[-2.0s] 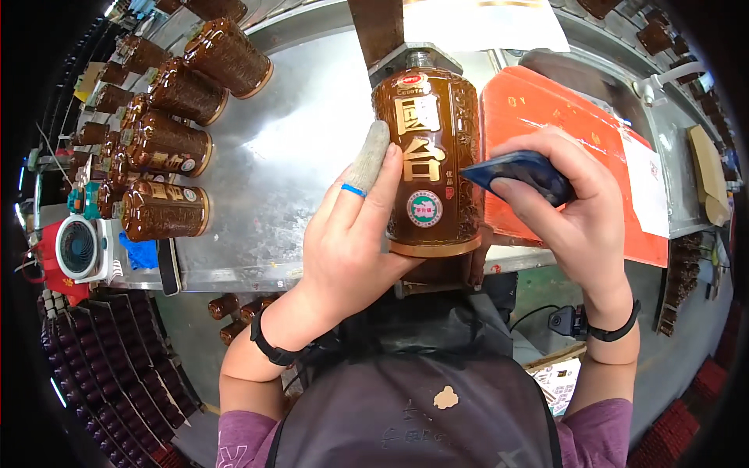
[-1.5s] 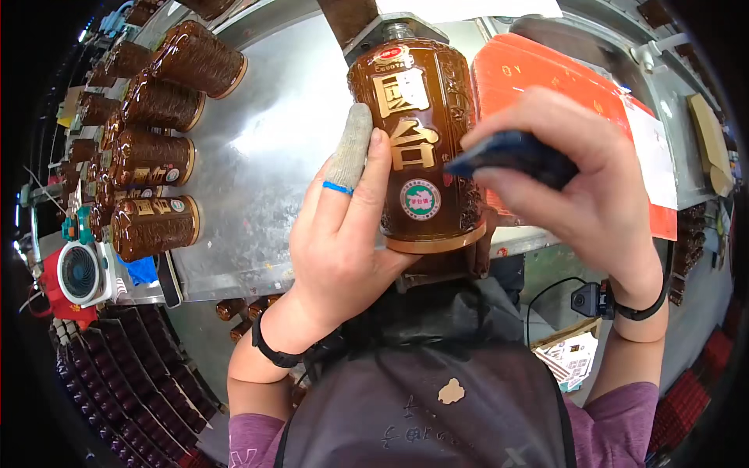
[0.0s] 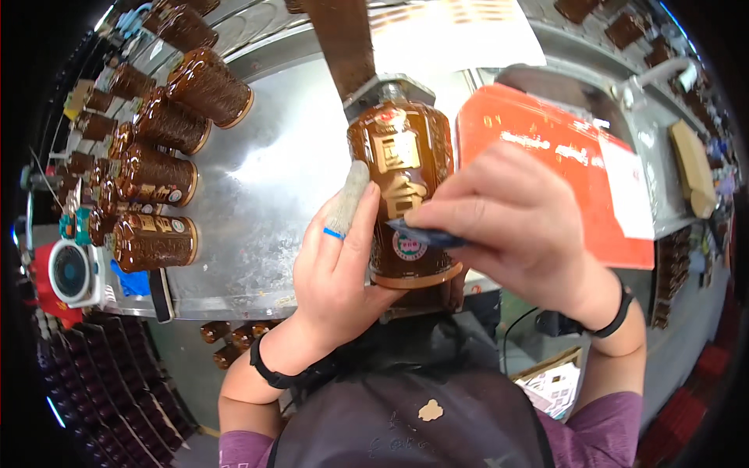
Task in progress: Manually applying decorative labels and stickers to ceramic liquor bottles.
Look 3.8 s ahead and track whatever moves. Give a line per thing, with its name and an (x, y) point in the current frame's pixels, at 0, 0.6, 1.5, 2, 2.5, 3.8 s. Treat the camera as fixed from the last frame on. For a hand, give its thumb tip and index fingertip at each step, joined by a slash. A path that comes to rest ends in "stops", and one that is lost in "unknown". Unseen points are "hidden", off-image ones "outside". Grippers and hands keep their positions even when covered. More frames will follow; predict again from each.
dark blue squeegee card: (427, 235) (440, 220) (506, 160) (511, 263) (524, 244) (436, 161)
left hand: (413, 259)/(375, 185) (436, 262)/(367, 176) (425, 268)/(365, 184) (393, 283)/(421, 273) (423, 305)/(434, 279) (424, 282)/(339, 158)
right hand: (457, 222)/(432, 195) (478, 229)/(439, 194) (487, 173)/(483, 145) (500, 274)/(495, 245) (514, 240)/(520, 222) (435, 187)/(422, 171)

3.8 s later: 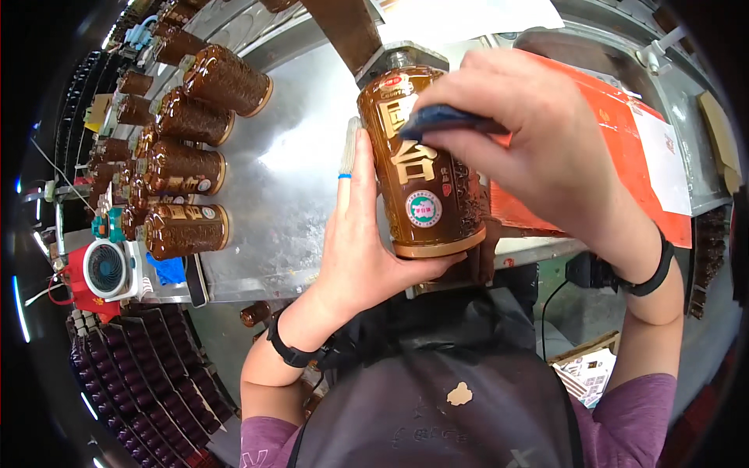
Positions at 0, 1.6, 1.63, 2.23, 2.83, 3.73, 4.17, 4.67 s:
dark blue squeegee card: (445, 122) (515, 174) (509, 202) (498, 237) (512, 239) (501, 236) (518, 241) (522, 235)
left hand: (450, 254)/(351, 130) (452, 236)/(427, 131) (449, 231)/(427, 132) (441, 229)/(418, 141) (427, 238)/(367, 155) (441, 219)/(430, 142) (417, 229)/(364, 155) (438, 249)/(389, 164)
right hand: (447, 149)/(430, 132) (499, 167)/(512, 137) (492, 206)/(509, 179) (484, 241)/(489, 215) (499, 235)/(499, 223) (486, 233)/(486, 214) (502, 238)/(505, 224) (504, 237)/(507, 222)

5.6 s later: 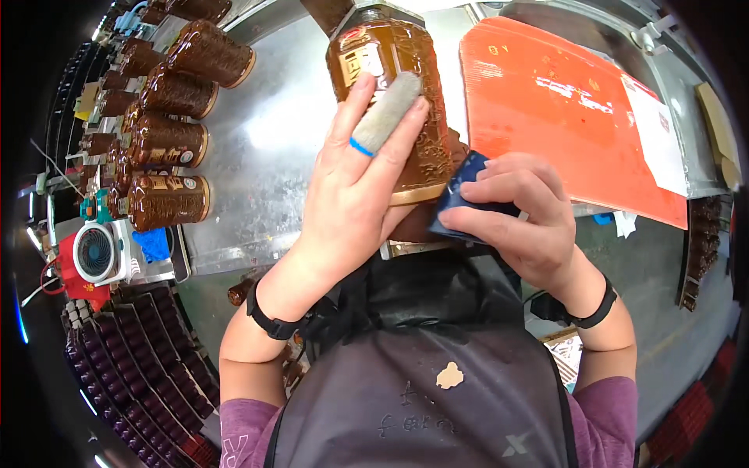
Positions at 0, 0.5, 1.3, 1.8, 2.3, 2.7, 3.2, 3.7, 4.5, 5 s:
brown embossed liquor bottle with gold base band: (392, 108) (387, 109) (387, 108) (386, 106) (390, 107) (388, 105) (365, 178) (242, 387) (340, 348) hidden
dark blue squeegee card: (470, 200) (465, 201) (467, 203) (467, 201) (467, 198) (479, 187) (556, 161) (553, 69) (515, 86) outside
left hand: (420, 179)/(429, 106) (424, 190)/(433, 113) (390, 184)/(369, 111) (412, 202)/(385, 116) (394, 177)/(389, 114) (371, 160)/(312, 87) (316, 97)/(376, 90) (235, 384)/(224, 399) (338, 342)/(345, 358) (324, 335)/(319, 337)
right hand: (476, 226)/(457, 210) (473, 228)/(456, 211) (480, 217)/(463, 206) (478, 222)/(462, 212) (478, 223)/(462, 211) (467, 194)/(476, 158) (546, 153)/(552, 139) (529, 44)/(551, 44) (475, 58)/(467, 30) outside

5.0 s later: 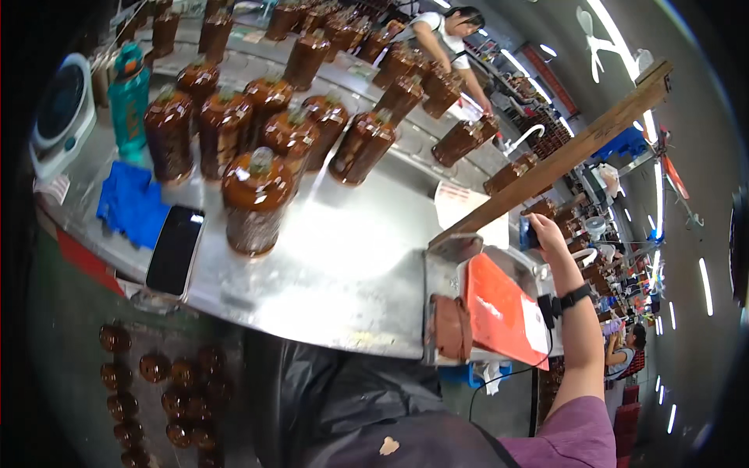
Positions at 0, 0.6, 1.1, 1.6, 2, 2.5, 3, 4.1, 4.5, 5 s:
dark blue squeegee card: (529, 233) (482, 158) (574, 257) (489, 312) (486, 315) (542, 342) (532, 338) (549, 335) (530, 320) (507, 313)
brown embossed liquor bottle: (458, 143) (470, 157) (542, 252) (437, 304) (436, 294) (416, 294) (392, 292) (445, 293) (457, 292) (458, 293)
square gold character decal: hidden hidden hidden hidden hidden hidden hidden hidden (501, 306) (478, 293)
left hand: (192, 439)/(181, 439) (103, 336)/(68, 304) (529, 299)/(536, 219) (469, 293)/(441, 267) (461, 283)/(443, 263) (446, 350)/(430, 267) (424, 338)/(420, 265) (454, 332)/(454, 263) (464, 334)/(464, 264) (457, 337)/(457, 262)
right hand: (525, 213)/(518, 217) (485, 137)/(491, 139) (563, 216)/(565, 212) (472, 284)/(452, 272) (474, 278)/(463, 262) (541, 322)/(540, 329) (528, 323)/(533, 328) (548, 317)/(547, 318) (513, 307)/(514, 303) (485, 295)/(486, 286)

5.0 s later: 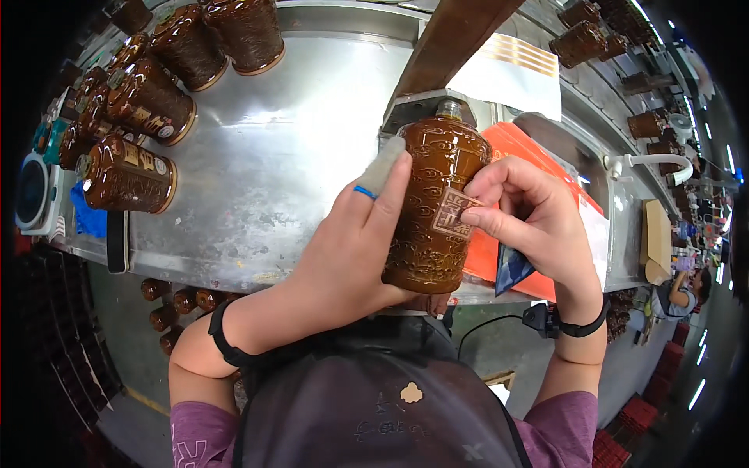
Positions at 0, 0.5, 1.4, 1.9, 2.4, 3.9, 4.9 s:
dark blue squeegee card: (511, 264) (504, 263) (488, 270) (486, 267) (486, 266) (524, 196) (482, 249)
square gold character decal: (456, 213) (463, 198) (450, 206) stops
left hand: (420, 283)/(399, 155) (459, 218)/(387, 126) (451, 210)/(387, 127) (446, 218)/(390, 123) (442, 217)/(391, 121) (441, 223)/(389, 127) (440, 210)/(392, 125)
right hand: (471, 219)/(476, 199) (472, 205)/(487, 188) (456, 215)/(479, 155) (453, 211)/(477, 152) (454, 210)/(475, 153) (545, 144)/(506, 140) (459, 201)/(483, 196)

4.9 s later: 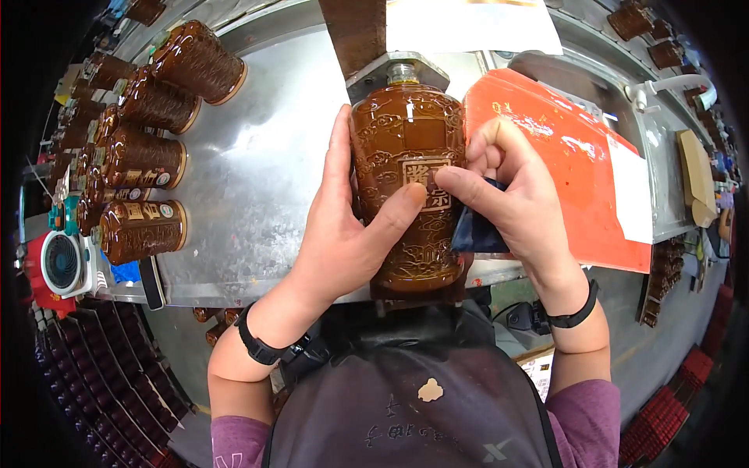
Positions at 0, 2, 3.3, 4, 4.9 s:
dark blue squeegee card: (480, 227) (469, 192) (610, 140) (588, 117) (575, 110)
square gold character decal: (426, 185) (439, 180) (408, 183) (403, 195) (410, 200)
small printed decal sheet: hidden hidden (567, 102) (550, 99) hidden
left hand: (418, 191)/(351, 111) (433, 286)/(350, 130) (415, 264)/(435, 196) (411, 279)/(427, 228) (410, 286)/(430, 233)
right hand: (437, 177)/(471, 162) (465, 210)/(456, 184) (600, 106)/(597, 120) (564, 93)/(552, 89) (559, 102)/(557, 102)

